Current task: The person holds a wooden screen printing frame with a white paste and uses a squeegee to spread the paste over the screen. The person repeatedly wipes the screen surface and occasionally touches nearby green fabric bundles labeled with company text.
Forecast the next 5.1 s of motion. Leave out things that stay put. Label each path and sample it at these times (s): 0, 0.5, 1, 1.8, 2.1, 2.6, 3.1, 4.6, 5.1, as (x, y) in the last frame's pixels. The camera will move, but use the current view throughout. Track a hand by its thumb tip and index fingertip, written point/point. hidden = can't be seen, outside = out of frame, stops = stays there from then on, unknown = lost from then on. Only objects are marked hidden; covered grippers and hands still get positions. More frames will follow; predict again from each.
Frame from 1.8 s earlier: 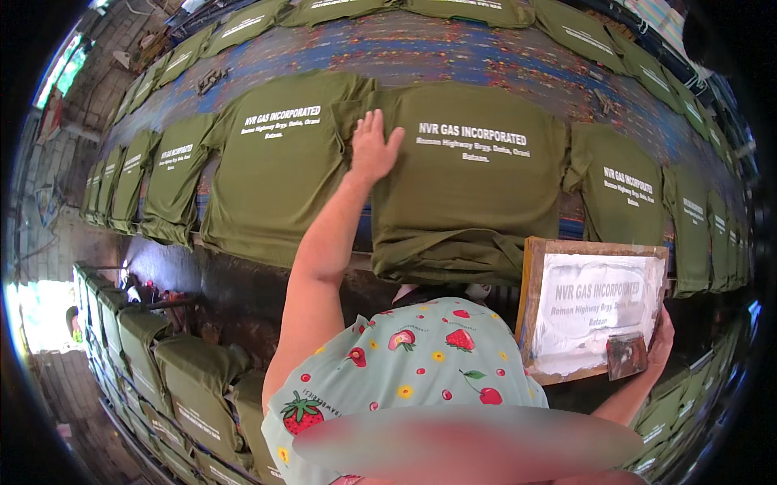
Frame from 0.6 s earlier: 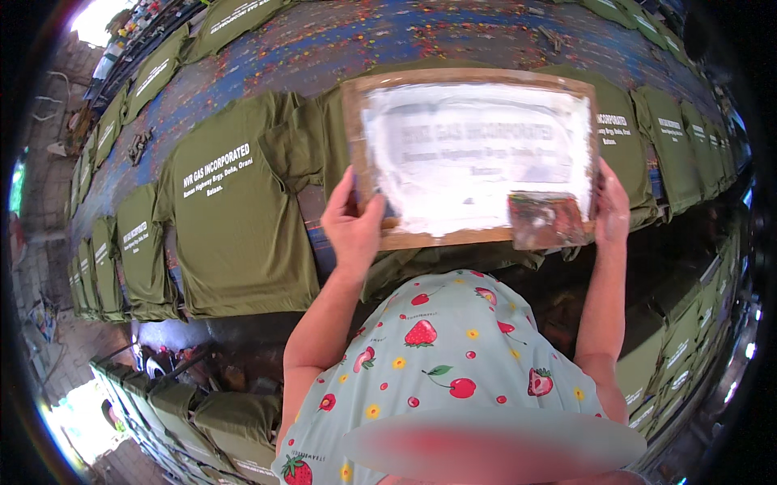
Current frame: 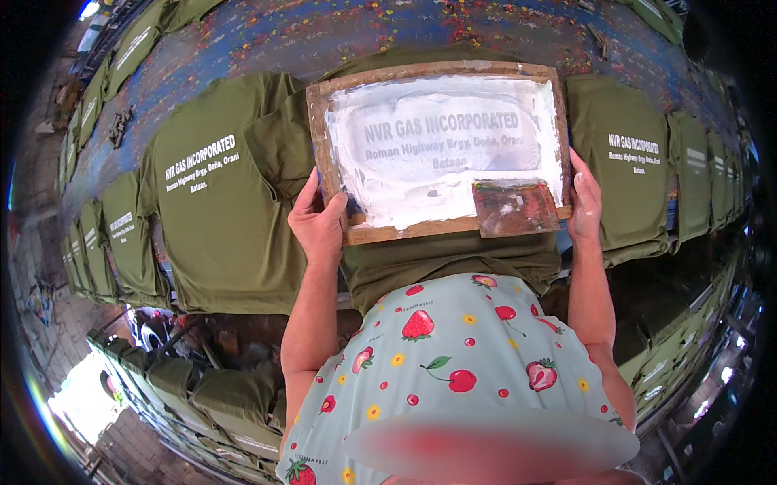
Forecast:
paint-stained flat squeegee: (516, 207) (516, 210) (516, 211) (509, 211) (508, 211) (508, 211) (508, 211) (402, 108) (430, 195)
left hand: (341, 193)/(319, 165) (341, 197)/(319, 167) (342, 200)/(320, 171) (333, 199)/(312, 170) (331, 199)/(309, 171) (327, 201)/(309, 173) (331, 199)/(310, 174) (351, 186)/(331, 160) (348, 188)/(329, 161)
right hand: (579, 171)/(567, 150) (575, 174)/(567, 154) (574, 174)/(568, 154) (561, 176)/(557, 153) (559, 176)/(555, 154) (559, 177)/(556, 152) (561, 175)/(558, 154) (419, 110)/(388, 103) (459, 199)/(429, 191)

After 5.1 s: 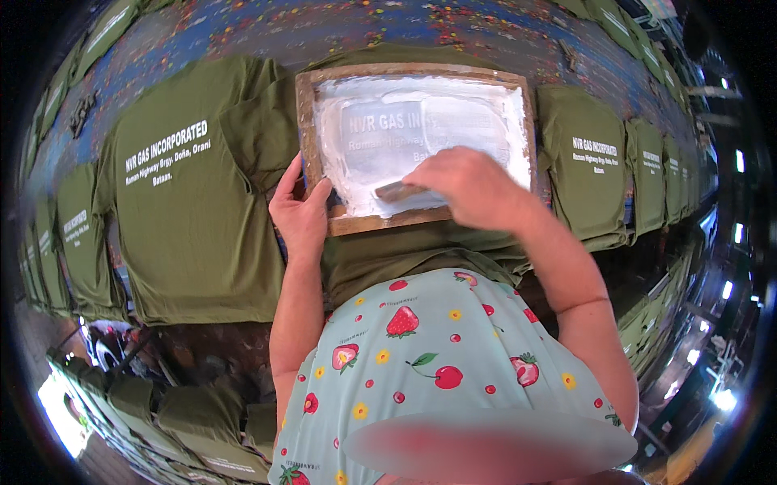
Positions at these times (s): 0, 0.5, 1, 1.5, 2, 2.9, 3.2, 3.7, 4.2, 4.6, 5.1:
paint-stained flat squeegee: (410, 188) (437, 150) (474, 96) (478, 176) (492, 122) (393, 178) (374, 93) (399, 173) (395, 145) (488, 149) (467, 177)
left hand: (325, 181)/(305, 154) (319, 185)/(298, 159) (309, 189)/(288, 167) (304, 191)/(283, 169) (297, 178)/(290, 161) (307, 175)/(305, 158) (305, 176)/(304, 159) (305, 177)/(303, 161) (297, 181)/(296, 165) (287, 184)/(285, 167) (287, 180)/(285, 164)
right hand: (441, 191)/(413, 183) (469, 159)/(441, 148) (499, 103)/(480, 88) (509, 179)/(488, 168) (501, 139)/(502, 122) (420, 178)/(396, 169) (397, 99)/(369, 87) (429, 163)/(402, 158) (416, 121)/(399, 132) (514, 141)/(501, 142) (500, 173)/(481, 168)

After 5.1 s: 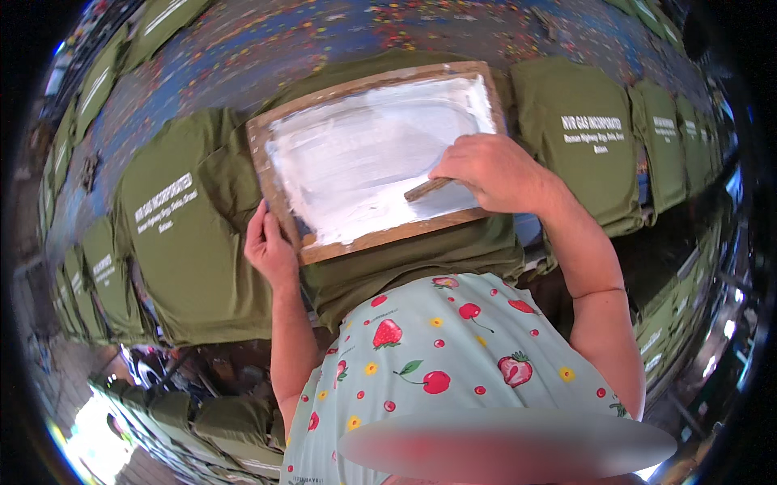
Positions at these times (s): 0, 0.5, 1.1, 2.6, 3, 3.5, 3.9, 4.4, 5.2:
wooden screen printing frame: (379, 159) (379, 155) (378, 158) (384, 155) (381, 156) (378, 152) (444, 193) (558, 243) (642, 253)
paint-stained flat squeegee: (437, 184) (332, 143) (332, 132) (446, 212) (455, 210) (455, 214) (511, 256) (571, 311) (659, 282)
left hand: (267, 214)/(263, 200) (279, 210)/(274, 196) (280, 210)/(276, 196) (278, 210)/(270, 201) (280, 214)/(270, 200) (279, 222)/(259, 206) (331, 227)/(306, 196) (481, 263)/(468, 216) (617, 276)/(613, 256)
right hand: (465, 179)/(441, 176) (349, 150)/(320, 147) (348, 129)/(324, 128) (470, 222)/(464, 200) (503, 163)/(507, 140) (520, 159)/(514, 137) (588, 221)/(574, 196) (626, 302)/(621, 280) (685, 253)/(677, 238)

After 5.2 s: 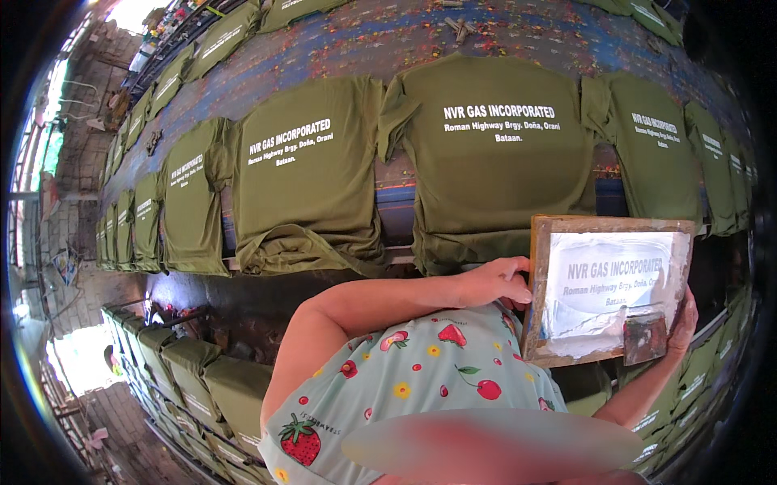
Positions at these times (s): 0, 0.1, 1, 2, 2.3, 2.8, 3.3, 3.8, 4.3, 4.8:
wooden screen printing frame: (609, 289) (606, 283) (615, 271) (642, 267) (636, 268) (653, 268) (530, 145) (498, 137) stops
paint-stained flat squeegee: (645, 338) (644, 332) (660, 319) (675, 310) (672, 313) (675, 341) (589, 211) (560, 190) (560, 185) (560, 193)
left hand: (528, 297)/(541, 276) (518, 294)/(536, 274) (473, 168)/(441, 126) (455, 130)/(457, 125) (568, 262)/(567, 251) (585, 267)/(589, 223) (442, 169)/(425, 143) (419, 164)/(403, 142) stops
right hand: (691, 300)/(683, 282) (689, 295)/(680, 275) (704, 270)/(694, 251) (712, 267)/(703, 252) (712, 270)/(704, 253) (718, 313)/(710, 295) (643, 182)/(635, 166) (605, 159)/(598, 147) unknown

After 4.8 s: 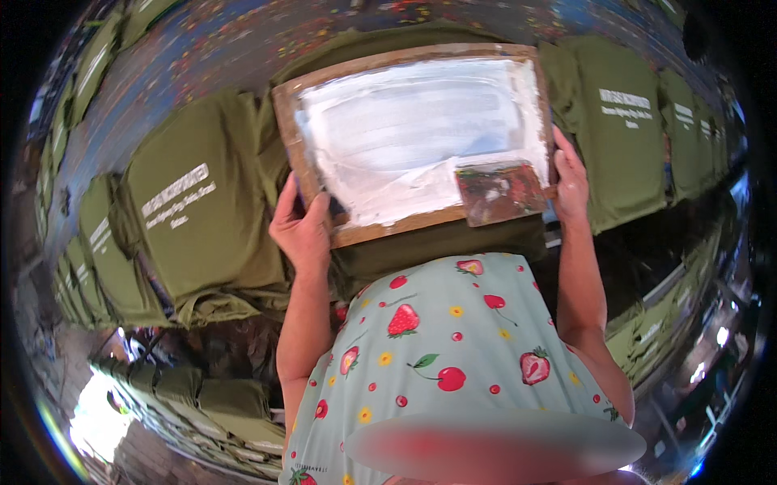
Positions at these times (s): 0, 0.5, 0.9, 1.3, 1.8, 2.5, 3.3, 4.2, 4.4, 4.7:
paint-stained flat squeegee: (500, 193) (492, 195) (491, 196) (492, 194) (490, 170) (487, 166) (465, 170) (367, 88) (365, 90) (378, 156)
right hand: (555, 150)/(548, 128) (547, 153)/(542, 128) (545, 154)/(541, 129) (556, 150)/(554, 128) (519, 189)/(499, 170) (528, 187)/(510, 170) (509, 188)/(481, 170) (393, 90)/(368, 79) (400, 96)/(369, 84) (410, 167)/(376, 159)

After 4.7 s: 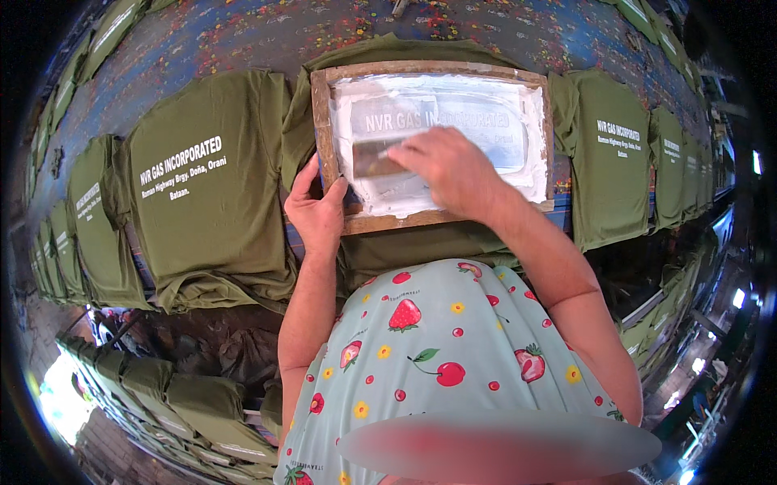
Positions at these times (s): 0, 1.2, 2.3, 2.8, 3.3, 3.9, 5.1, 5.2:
paint-stained flat squeegee: (392, 156) (479, 97) (487, 109) (403, 191) (395, 113) (398, 95) (448, 144) (477, 143)
left hand: (342, 179)/(321, 153) (313, 181)/(297, 163) (322, 171)/(313, 154) (331, 170)/(323, 156) (329, 169)/(322, 157) (327, 169)/(319, 157) (314, 174)/(305, 164) (313, 175)/(303, 164)
right hand: (427, 168)/(397, 156) (523, 104)/(500, 87) (492, 127)/(497, 113) (417, 208)/(395, 193) (420, 124)/(391, 113) (428, 103)/(395, 93) (473, 123)/(465, 130) (508, 127)/(496, 132)

